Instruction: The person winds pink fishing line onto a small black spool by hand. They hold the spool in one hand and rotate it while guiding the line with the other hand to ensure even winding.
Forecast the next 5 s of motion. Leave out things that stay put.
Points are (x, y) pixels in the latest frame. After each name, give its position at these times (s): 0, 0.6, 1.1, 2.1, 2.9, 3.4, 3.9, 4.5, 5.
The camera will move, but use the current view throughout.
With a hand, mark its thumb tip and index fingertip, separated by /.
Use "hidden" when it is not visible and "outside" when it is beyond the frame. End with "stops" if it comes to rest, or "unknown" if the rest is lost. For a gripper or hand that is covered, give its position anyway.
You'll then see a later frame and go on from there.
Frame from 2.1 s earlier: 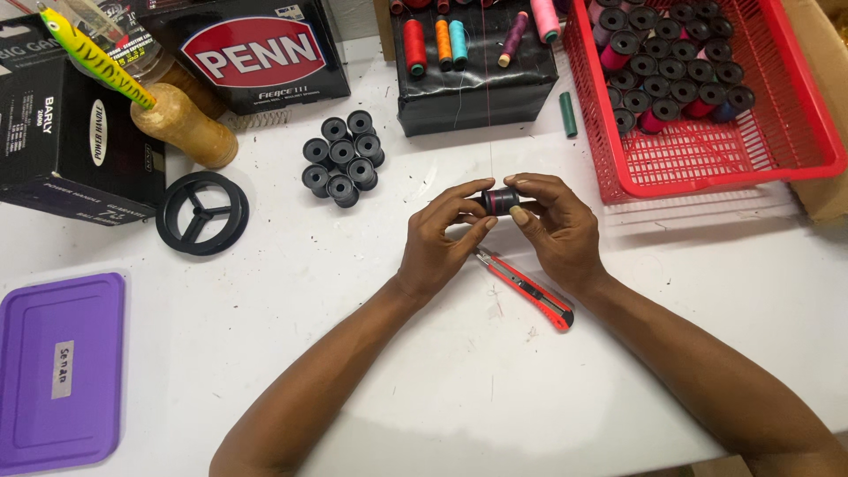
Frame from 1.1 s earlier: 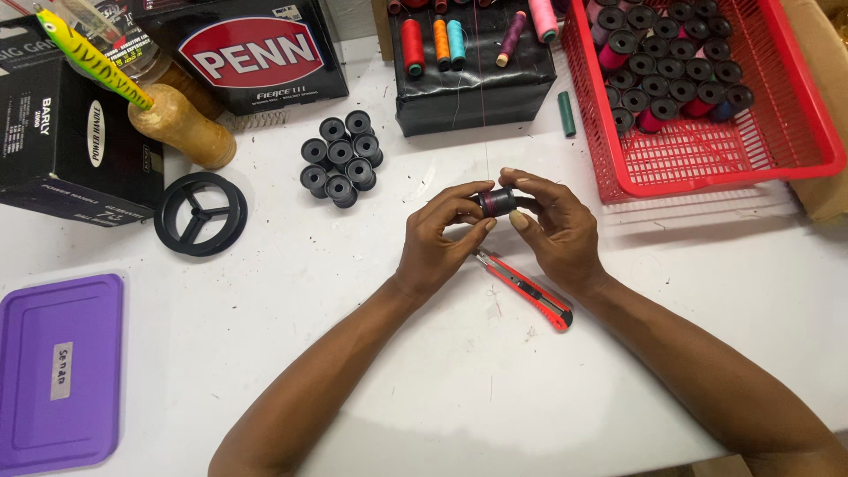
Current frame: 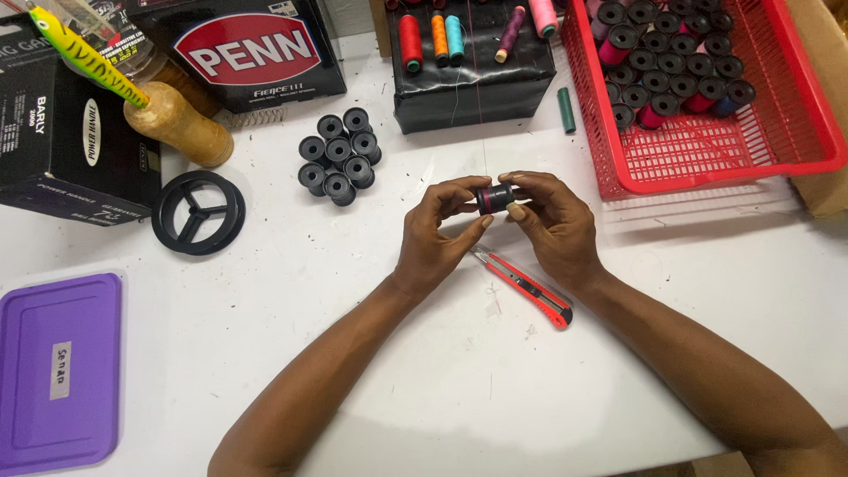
left hand: (494, 218)/(470, 198) (487, 214)/(468, 191) (489, 215)/(482, 205) (494, 219)/(483, 216) (495, 221)/(478, 201) (495, 221)/(480, 206) (495, 218)/(485, 213) stops

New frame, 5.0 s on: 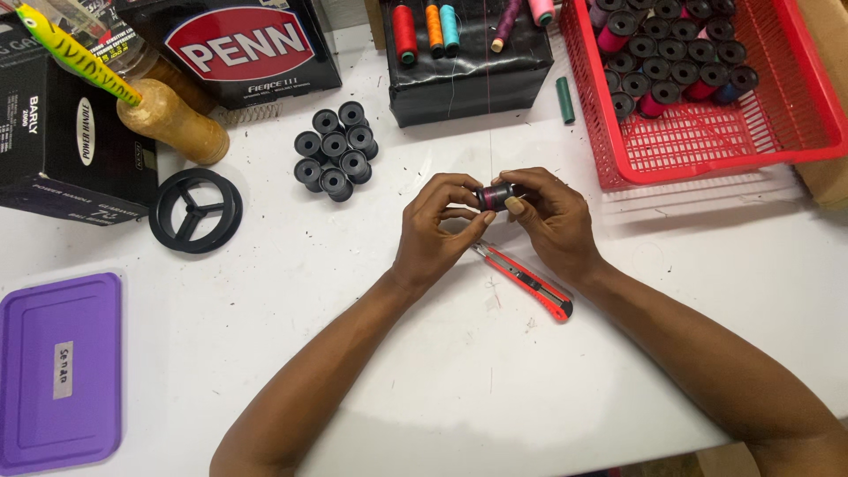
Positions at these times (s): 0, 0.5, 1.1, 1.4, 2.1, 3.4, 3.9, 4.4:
left hand: (491, 212)/(477, 206) (491, 213)/(478, 208) (491, 213)/(485, 209) (490, 210)/(483, 207) (491, 213)/(480, 211) (491, 212)/(480, 193) (489, 209)/(478, 185) (486, 209)/(471, 179)
right hand: (511, 200)/(504, 179) (505, 203)/(504, 179) (515, 201)/(519, 179) (511, 206)/(523, 179) (512, 206)/(517, 178) (514, 202)/(516, 176) (512, 200)/(511, 176) (508, 200)/(508, 172)

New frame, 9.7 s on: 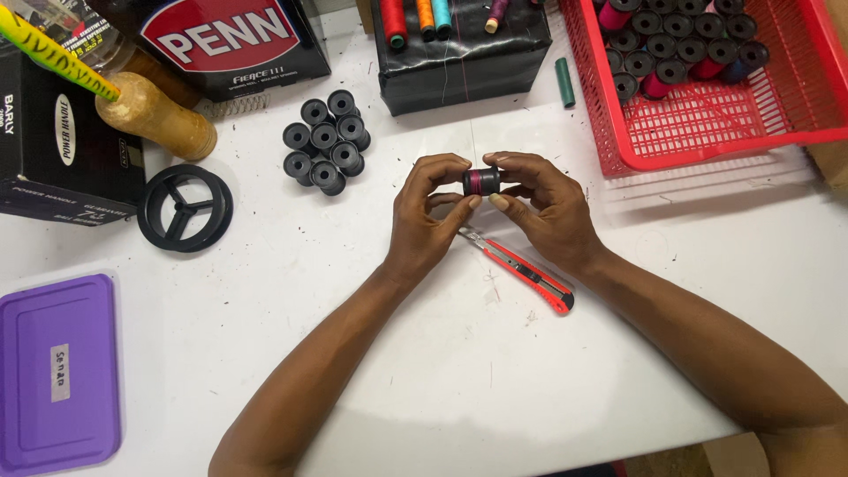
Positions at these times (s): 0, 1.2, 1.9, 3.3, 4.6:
small black spool with pink line: (481, 182) (457, 195) (459, 176) (473, 185) (482, 187)
left hand: (477, 196)/(464, 168) (453, 209)/(445, 181) (450, 188)/(438, 159) (464, 201)/(456, 171) (476, 200)/(463, 169)
right hand: (493, 197)/(495, 164) (450, 137)/(453, 132) (458, 195)/(466, 202) (474, 205)/(495, 209) (499, 248)/(502, 249)

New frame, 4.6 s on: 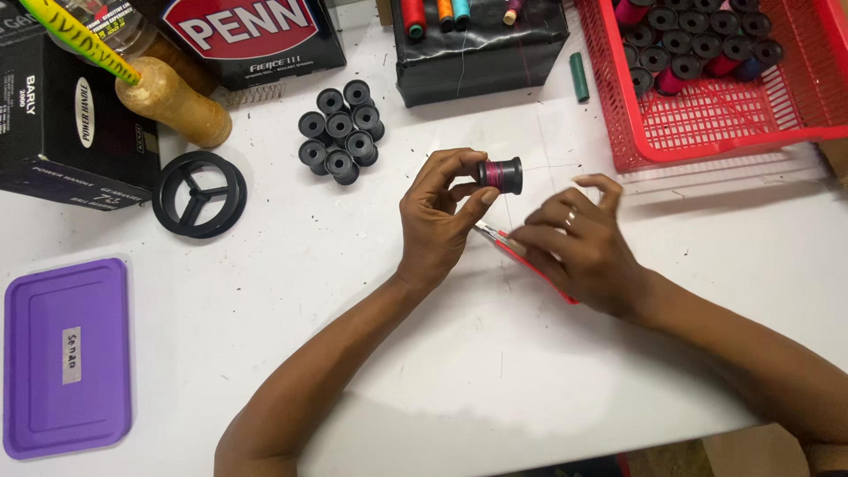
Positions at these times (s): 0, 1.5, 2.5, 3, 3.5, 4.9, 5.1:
small black spool with pink line: (501, 175) (533, 213) (518, 194) (513, 186) (507, 188) (538, 207) (522, 190)
left hand: (494, 187)/(482, 157) (527, 227)/(521, 192) (510, 199)/(499, 182) (493, 185)/(493, 180) (484, 174)/(490, 199) (539, 225)/(521, 192) (524, 209)/(502, 178)
right hand: (516, 236)/(519, 237) (533, 200)/(553, 197) (538, 184)/(553, 188) (526, 185)/(524, 176) (522, 229)/(529, 241) (531, 181)/(530, 183) (522, 240)/(523, 235)

